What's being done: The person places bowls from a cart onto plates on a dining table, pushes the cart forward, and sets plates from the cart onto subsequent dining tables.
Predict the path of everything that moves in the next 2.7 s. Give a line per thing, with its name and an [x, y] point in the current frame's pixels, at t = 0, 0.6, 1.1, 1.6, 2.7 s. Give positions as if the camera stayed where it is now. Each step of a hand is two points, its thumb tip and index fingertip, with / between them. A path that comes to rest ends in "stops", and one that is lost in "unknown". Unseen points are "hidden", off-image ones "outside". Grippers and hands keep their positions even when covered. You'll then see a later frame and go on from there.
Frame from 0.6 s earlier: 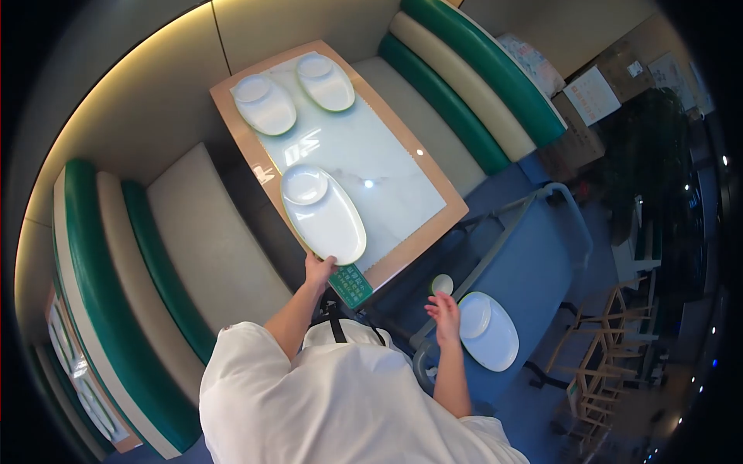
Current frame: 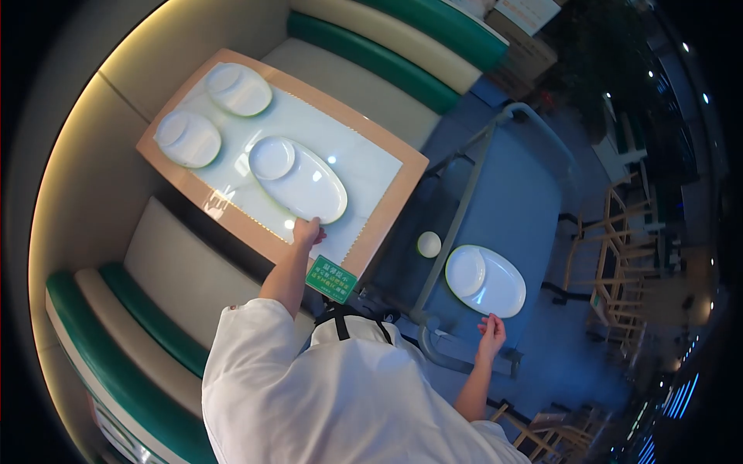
white oval plate with green rim and round compartment: [298, 180] [325, 146] stops
white oval plate with green rim and round compartment: [485, 281] [485, 281] [485, 281] [483, 281] [300, 242]
left hand: [318, 221]/[315, 222] [339, 178]/[342, 183] [436, 263]/[432, 262] [458, 295]/[440, 299] [306, 281]/[290, 260]
right hand: [492, 318]/[489, 315] [500, 345]/[497, 343] [520, 317]/[528, 313] [513, 311]/[519, 303] [393, 309]/[391, 298]

